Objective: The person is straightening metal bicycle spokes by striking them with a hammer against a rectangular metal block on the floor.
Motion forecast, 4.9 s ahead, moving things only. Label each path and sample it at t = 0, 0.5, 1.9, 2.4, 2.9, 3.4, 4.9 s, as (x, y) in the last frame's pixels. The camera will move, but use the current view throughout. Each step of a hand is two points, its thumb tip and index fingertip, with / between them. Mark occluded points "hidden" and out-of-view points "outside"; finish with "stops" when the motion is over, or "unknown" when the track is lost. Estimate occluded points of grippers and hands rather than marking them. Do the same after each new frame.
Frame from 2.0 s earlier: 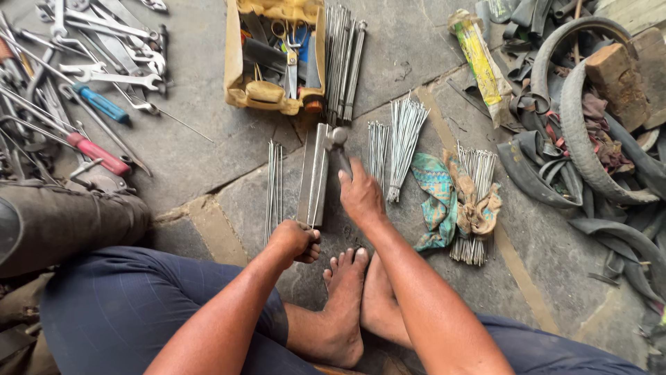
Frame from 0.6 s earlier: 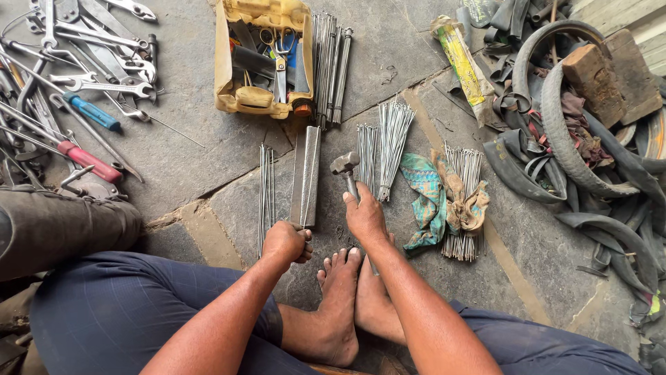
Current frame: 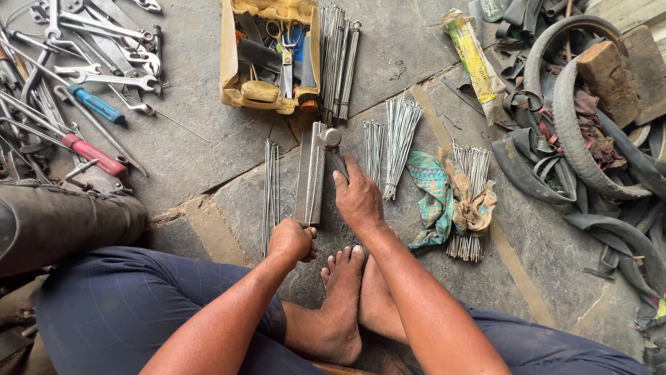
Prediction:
steel hammer: (342, 170) (340, 176) (343, 188) (363, 243) (367, 252) (367, 252) (341, 177)
thin metal bicycle spoke: (315, 182) (314, 182) (315, 179) (322, 182) (344, 177) (329, 183) (314, 183)
left hand: (314, 227)/(317, 236) (313, 227)/(316, 237) (315, 228)/(317, 236) (326, 227)/(329, 238) (344, 236)/(342, 244) (328, 229)/(330, 236) (313, 231)/(314, 242)
right hand: (337, 172)/(342, 158) (336, 177)/(341, 163) (338, 186)/(343, 174) (354, 217)/(362, 218) (338, 192)/(335, 189) (331, 194)/(333, 195) (332, 172)/(338, 173)

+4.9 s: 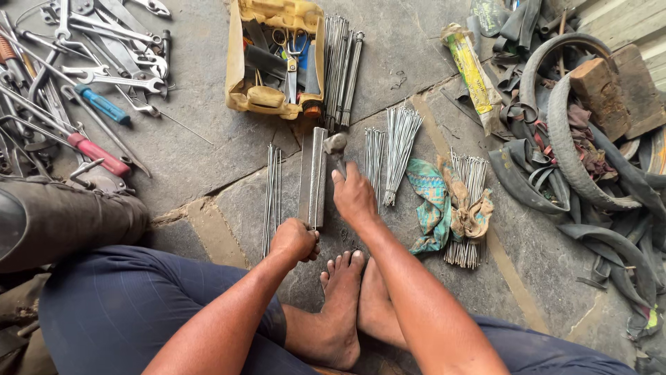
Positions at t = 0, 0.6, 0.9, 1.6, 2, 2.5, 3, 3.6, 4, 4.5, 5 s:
steel hammer: (346, 177) (373, 240) (380, 250) (380, 250) (377, 244) (378, 235) (337, 203) (342, 178) (342, 176) (337, 191) (346, 188)
thin metal bicycle spoke: (318, 183) (325, 181) (337, 192) (336, 197) (318, 185) stops
left hand: (317, 231)/(317, 242) (331, 227)/(332, 235) (345, 236)/(345, 243) (332, 242)/(331, 250) (319, 233)/(321, 241) stops
right hand: (336, 172)/(342, 174) (361, 213)/(364, 218) (344, 201)/(342, 196) (338, 185)/(337, 179) (358, 211)/(370, 195) (364, 215)/(375, 208) (331, 197)/(338, 190) (337, 176)/(344, 174) (335, 171)/(344, 164) (333, 183)/(342, 171) (338, 186)/(342, 186)

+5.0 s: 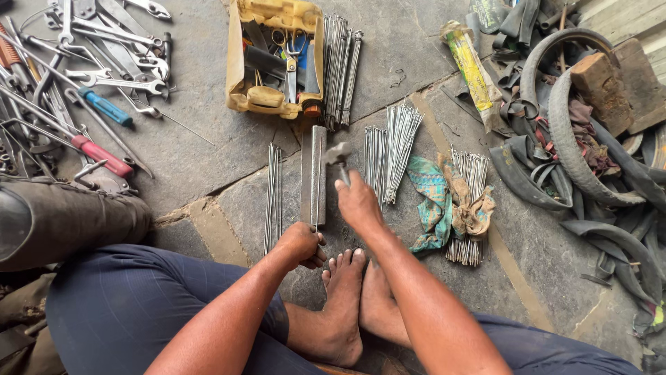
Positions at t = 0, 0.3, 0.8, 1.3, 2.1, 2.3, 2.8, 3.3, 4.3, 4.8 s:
steel hammer: (348, 185) (347, 188) (341, 166) (373, 237) (379, 256) (379, 256) (379, 245) (377, 245) (365, 255) (365, 255)
thin metal bicycle spoke: (318, 184) (318, 185) (318, 184) (323, 182) (332, 203) (324, 194) (273, 199) hidden hidden hidden
left hand: (319, 234)/(324, 243) (319, 233)/(324, 242) (319, 234)/(324, 242) (325, 230)/(329, 238) (317, 205)/(323, 214) (323, 220)/(322, 227) (267, 213)/(267, 208) (289, 206)/(277, 207) (298, 207)/(288, 210) (299, 206)/(289, 209)
right hand: (339, 184)/(344, 184) (338, 183)/(342, 179) (335, 162)/(344, 158) (356, 212)/(358, 215) (337, 200)/(326, 189) (329, 202)/(313, 184) (379, 214)/(383, 209) (359, 227)/(373, 221) (369, 212)/(384, 207) (373, 210)/(383, 208)

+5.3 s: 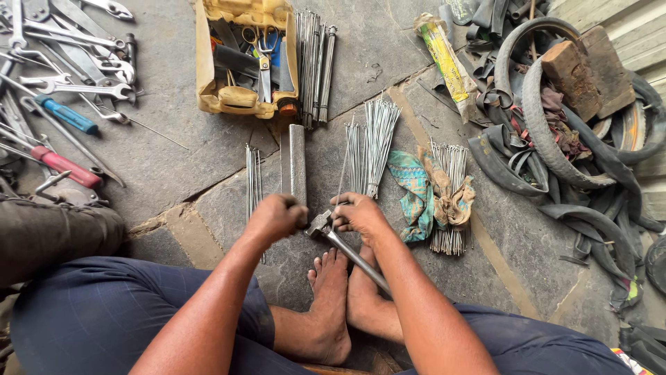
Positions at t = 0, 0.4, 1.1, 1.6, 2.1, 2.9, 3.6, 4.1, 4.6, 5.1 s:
steel hammer: (352, 255) (352, 255) (350, 243) (337, 195) (321, 163) (352, 237) (330, 214) (326, 216) (361, 255) (350, 254)
thin metal bicycle spoke: (341, 182) (311, 176) (298, 178) (298, 178) (297, 178) (299, 178) (302, 178) (298, 180) (261, 206) hidden
left hand: (303, 208)/(302, 212) (316, 228)/(306, 236) (302, 229)/(296, 238) (302, 229)/(298, 237) (303, 227)/(298, 237) (304, 228)/(299, 239) (306, 227)/(302, 236) (305, 227)/(300, 235) (262, 246)/(264, 253) (270, 209)/(257, 212)
right hand: (337, 209)/(333, 202) (308, 215)/(307, 212) (333, 234)/(343, 229) (325, 179)/(332, 184) (316, 162)/(323, 156) (332, 210)/(339, 209) (324, 211)/(329, 195) (321, 216)/(324, 198) (348, 231)/(353, 234) (354, 205)/(362, 204)

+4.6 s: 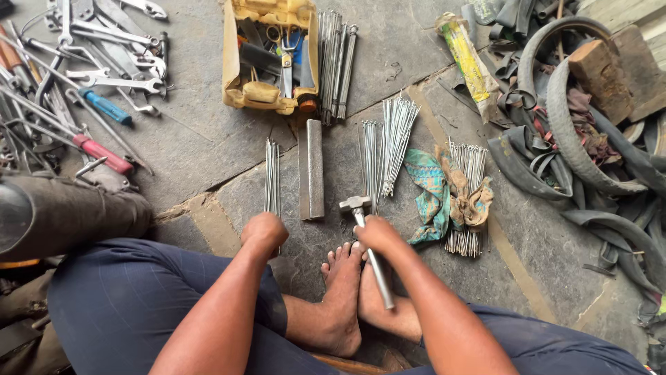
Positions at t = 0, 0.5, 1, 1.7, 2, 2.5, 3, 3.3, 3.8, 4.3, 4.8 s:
steel hammer: (370, 251) (360, 250) (360, 250) (360, 250) (360, 250) (361, 250) (341, 214) (327, 194) (332, 196) (364, 250) (359, 256)
thin metal bicycle spoke: hidden hidden (356, 163) (337, 170) (311, 170) (309, 172) (309, 174) (306, 174) (307, 171) (309, 173) (265, 191)
left hand: (273, 239)/(275, 246) (282, 203)/(270, 206) (298, 199)/(289, 203) (318, 199)/(319, 206) (315, 220)/(316, 226) (313, 220)/(316, 227) (312, 221)/(315, 228) (310, 220)/(312, 227) (310, 222)/(313, 228) (314, 219)/(315, 224) (270, 232)/(270, 236)
right hand: (358, 228)/(363, 231) (365, 202)/(373, 201) (358, 183)/(365, 186) (338, 181)/(337, 183) (315, 192)/(316, 195) (344, 228)/(360, 221) (325, 193)/(330, 195) (317, 187)/(327, 188) (321, 188)/(330, 187) (346, 219)/(348, 225) (350, 233)/(361, 229)

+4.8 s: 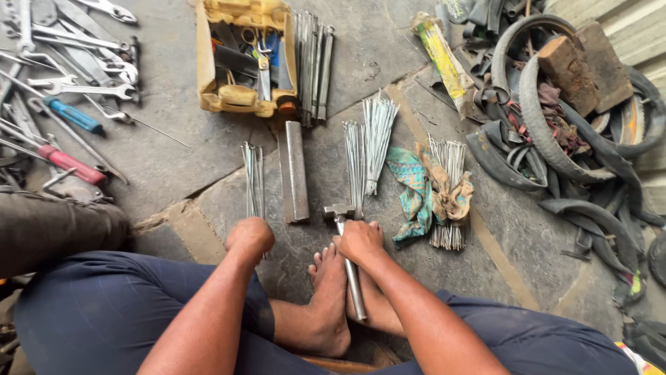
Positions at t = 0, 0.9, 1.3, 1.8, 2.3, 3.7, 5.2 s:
steel hammer: (349, 260) (390, 259) (392, 253) (392, 253) (392, 253) (392, 253) (322, 179)
thin metal bicycle spoke: hidden hidden hidden (340, 181) (341, 184) (297, 184) (295, 187)
left hand: (259, 241)/(259, 245) (277, 217)/(266, 223) (282, 215)/(269, 220) (288, 208)/(277, 205) (304, 218)/(308, 195) (298, 235)/(301, 237) (294, 230)/(296, 237)
right hand: (339, 238)/(350, 234) (380, 215)/(390, 221) (345, 211)/(351, 207) (344, 208)/(352, 205) (339, 210)/(343, 210) (341, 212)/(352, 207) (318, 183)/(323, 166)

